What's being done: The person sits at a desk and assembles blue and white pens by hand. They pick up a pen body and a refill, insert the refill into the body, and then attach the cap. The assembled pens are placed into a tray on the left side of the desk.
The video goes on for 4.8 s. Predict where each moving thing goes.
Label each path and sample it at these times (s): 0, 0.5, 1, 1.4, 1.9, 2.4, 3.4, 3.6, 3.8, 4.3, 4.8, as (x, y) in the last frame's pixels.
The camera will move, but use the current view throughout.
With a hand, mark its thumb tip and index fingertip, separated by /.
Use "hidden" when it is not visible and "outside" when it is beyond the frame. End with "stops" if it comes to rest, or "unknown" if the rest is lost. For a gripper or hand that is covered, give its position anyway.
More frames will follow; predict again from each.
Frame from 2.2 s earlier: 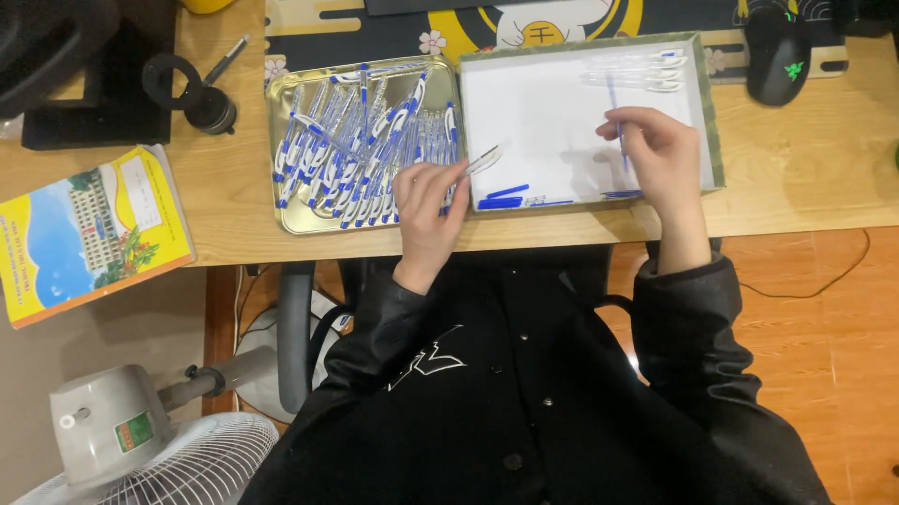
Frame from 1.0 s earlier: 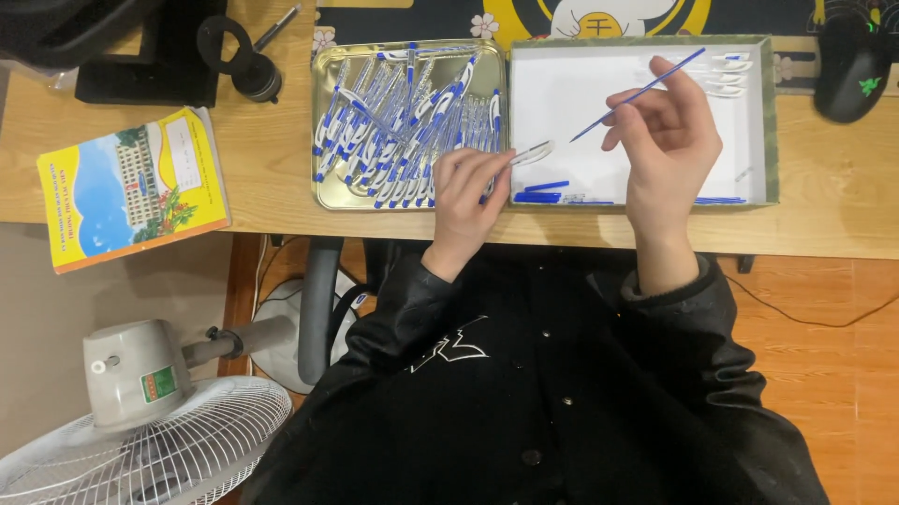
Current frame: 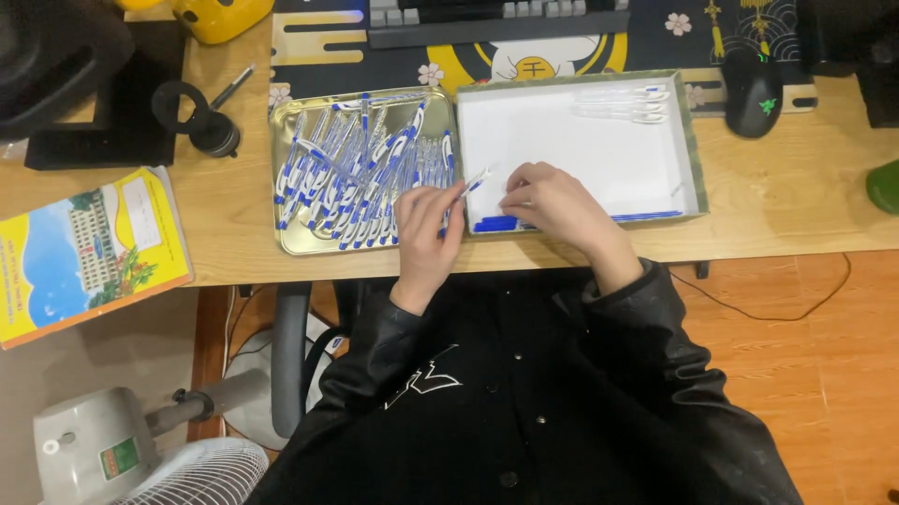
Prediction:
clear pen barrel with white grip: (464, 191) (469, 190) (466, 196) (467, 195) (471, 197) (494, 205) (481, 200) stops
blue pen cap: (499, 220) (514, 202) (503, 194) (506, 193) (494, 198) (504, 189) (527, 167) (532, 164) (532, 165) (528, 167) (521, 174)
left hand: (459, 204)/(463, 183) (462, 205)/(466, 185) (462, 205)/(466, 185) (463, 205)/(467, 186) (463, 206)/(469, 185) (482, 211)/(493, 195) (473, 208)/(476, 192) (472, 209)/(475, 192) (471, 208)/(474, 192) (472, 210)/(481, 190) (461, 206)/(473, 186)
right hand: (506, 213)/(501, 206) (519, 211)/(521, 199) (510, 202)/(512, 194) (510, 203)/(502, 189) (494, 206)/(488, 194) (504, 214)/(481, 188) (527, 166)/(541, 145) (539, 160)/(548, 147) (538, 160)/(544, 144) (527, 162)/(535, 138) (531, 167)/(535, 152)

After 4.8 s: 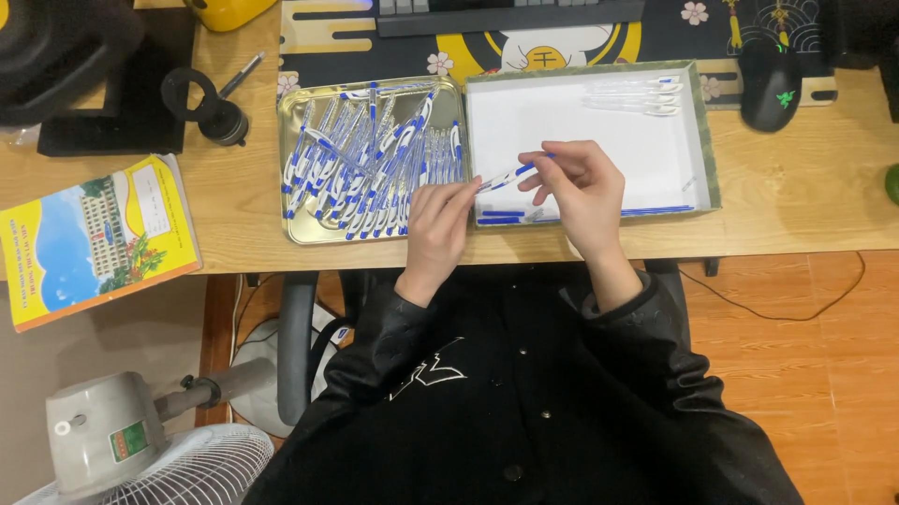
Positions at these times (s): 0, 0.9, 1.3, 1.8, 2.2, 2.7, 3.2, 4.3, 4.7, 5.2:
clear pen barrel with white grip: (485, 187) (483, 197) (486, 198) (502, 218) (491, 209) (494, 208) (509, 217) (509, 206) (519, 205) (393, 152)
blue pen cap: (528, 167) (510, 190) (512, 190) (536, 217) (519, 202) (525, 204) (538, 212) (550, 205) (565, 204) (425, 134)
left hand: (467, 198)/(480, 179) (462, 205)/(477, 177) (461, 213)/(485, 185) (473, 229)/(497, 199) (464, 224)/(495, 201) (460, 223)/(493, 201) (477, 230)/(505, 212) (474, 211)/(479, 195) (477, 210)/(478, 193) (369, 182)/(361, 171)
right hand: (538, 160)/(543, 145) (522, 218)/(525, 175) (577, 214)/(584, 168) (635, 226)/(650, 158) (658, 231)/(676, 139) (652, 214)/(667, 136) (643, 229)/(636, 149) (566, 209)/(566, 196) (570, 207)/(575, 191) (583, 201)/(577, 193)

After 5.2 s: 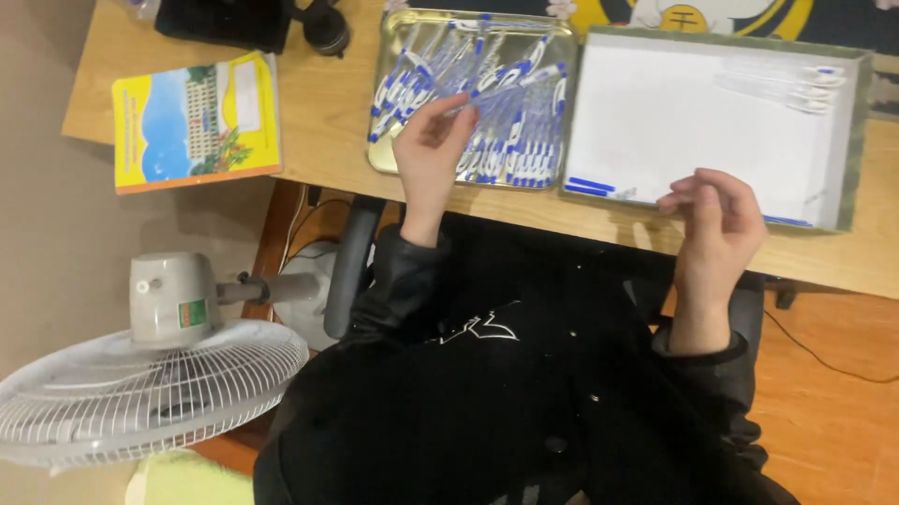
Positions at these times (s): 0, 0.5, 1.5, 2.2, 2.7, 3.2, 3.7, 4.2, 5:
clear pen barrel with white grip: (775, 97) (775, 97) (702, 120) (579, 137) (592, 150) (601, 155) stops
blue pen cap: (591, 184) (591, 184) (591, 184) (591, 184) (602, 166) (595, 177) stops
left hand: (473, 113)/(467, 100) (511, 119)/(513, 103) (572, 153)/(586, 140) (571, 147)/(585, 128) (582, 160)/(600, 141) (591, 165)/(600, 150) (589, 162)/(607, 139) (583, 163)/(602, 139) (585, 168)/(601, 136)
right hand: (701, 183)/(696, 174) (777, 143)/(759, 136) (703, 128)/(711, 128) (592, 191)/(598, 168) (610, 178)/(612, 173) (746, 162)/(756, 173) (643, 191)/(651, 188) (659, 162)/(655, 126) (655, 138)/(660, 127)

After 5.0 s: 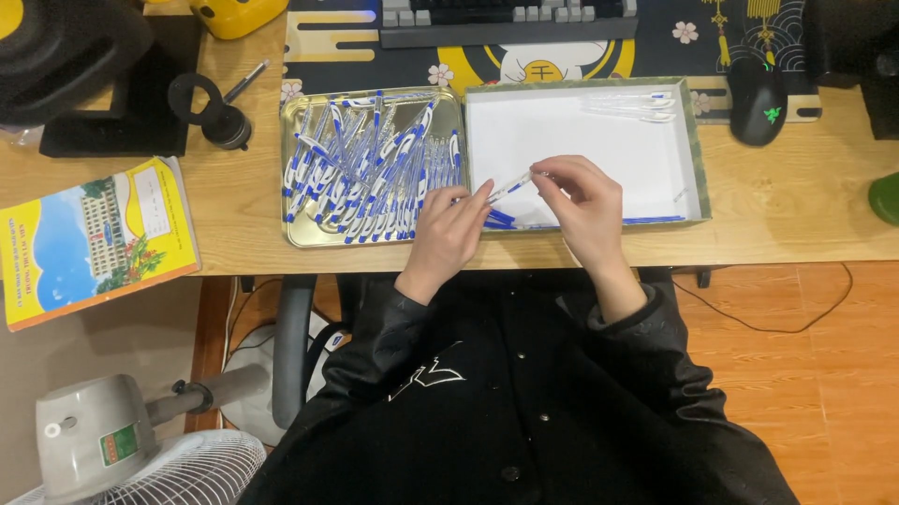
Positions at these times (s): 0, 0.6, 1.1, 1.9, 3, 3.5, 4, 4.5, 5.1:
clear pen barrel with white grip: (499, 194) (491, 196) (469, 182) (489, 181) (480, 185) (483, 187) (484, 188) (483, 186) (481, 181)
thin blue ink refill: hidden hidden hidden (647, 222) (665, 146) (619, 142) (580, 149) (564, 149) hidden
left hand: (487, 210)/(493, 182) (485, 207)/(492, 182) (467, 196)/(469, 170) (478, 199)/(483, 182) (466, 192)/(468, 170) (471, 197)/(476, 179) (472, 196)/(478, 178) stops
right hand: (535, 176)/(536, 167) (534, 174)/(517, 175) (486, 216)/(485, 206) (637, 220)/(647, 217) (665, 125)/(663, 118) (588, 150)/(583, 150) (554, 160)/(546, 160) (529, 167)/(529, 167) (509, 206)/(498, 193)

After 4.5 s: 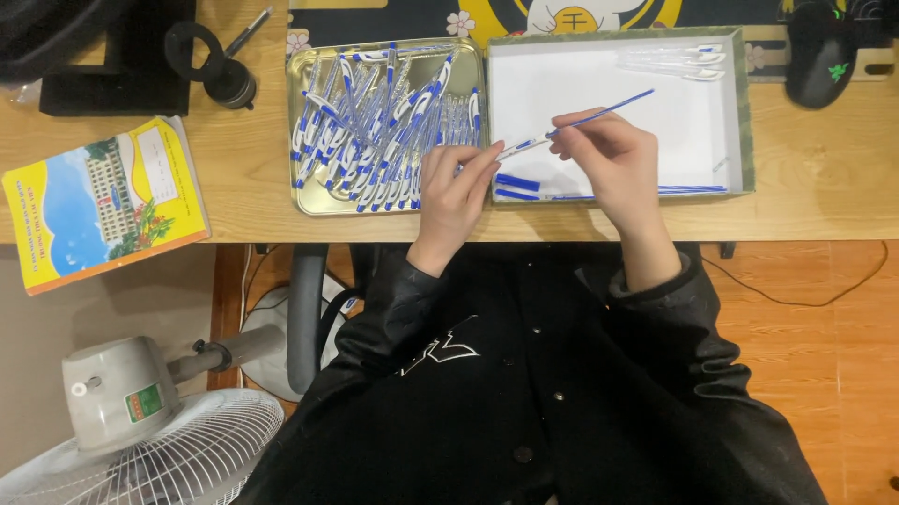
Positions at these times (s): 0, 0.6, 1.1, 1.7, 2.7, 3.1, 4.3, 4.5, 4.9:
clear pen barrel with white grip: (506, 153) (504, 147) (504, 150) (511, 161) (515, 162) (516, 162) (519, 177) (522, 174) (520, 190)
blue pen cap: (517, 182) (517, 172) (541, 149) (580, 149) (591, 145) (587, 140) (548, 175) (550, 166) (549, 192)
left hand: (494, 163)/(502, 143) (496, 159)/(505, 138) (494, 163)/(502, 141) (501, 171)/(512, 151) (501, 172)/(513, 153) (502, 172)/(513, 152) (493, 185)/(518, 163) (496, 188)/(523, 159) (487, 199)/(519, 185)
right hand: (559, 133)/(558, 132) (533, 175)/(521, 160) (538, 162)/(538, 149) (583, 148)/(587, 118) (600, 137)/(623, 126) (593, 133)/(617, 123) (561, 207)/(563, 168) (580, 197)/(568, 162) (615, 186)/(597, 161)

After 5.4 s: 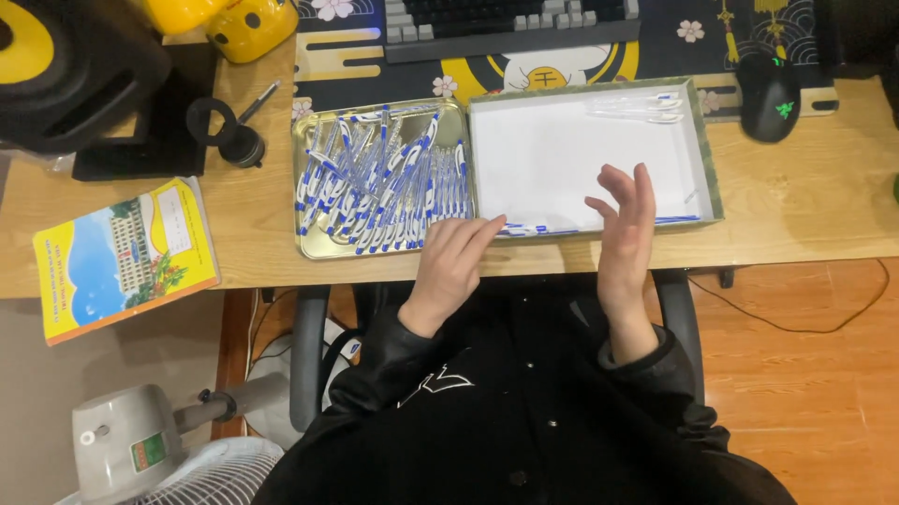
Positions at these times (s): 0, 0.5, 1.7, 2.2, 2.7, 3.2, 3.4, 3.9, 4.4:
clear pen barrel with white grip: (506, 229) (494, 250) (520, 246) (520, 230) (539, 249) (374, 148) (390, 154) hidden hidden
blue pen cap: (532, 229) (519, 253) (544, 246) (551, 225) (569, 247) (381, 128) hidden hidden hidden
clear pen barrel with white grip: (638, 116) (638, 116) (638, 116) (638, 116) (638, 116) (638, 116) (638, 116) (638, 112) (564, 166)
left hand: (478, 237)/(503, 218) (519, 254)/(512, 209) (522, 254)/(530, 233) (516, 242)/(523, 210) (529, 255)/(543, 242) (375, 172)/(365, 156) (412, 174)/(406, 155) (476, 200)/(484, 184) (483, 200)/(491, 178)
right hand: (636, 235)/(642, 166) (619, 238)/(623, 168) (618, 237)/(613, 172) (578, 227)/(563, 202) (628, 249)/(631, 179) (615, 222)/(615, 186) (611, 198)/(609, 175) (632, 148)/(642, 110) (581, 180)/(574, 164)

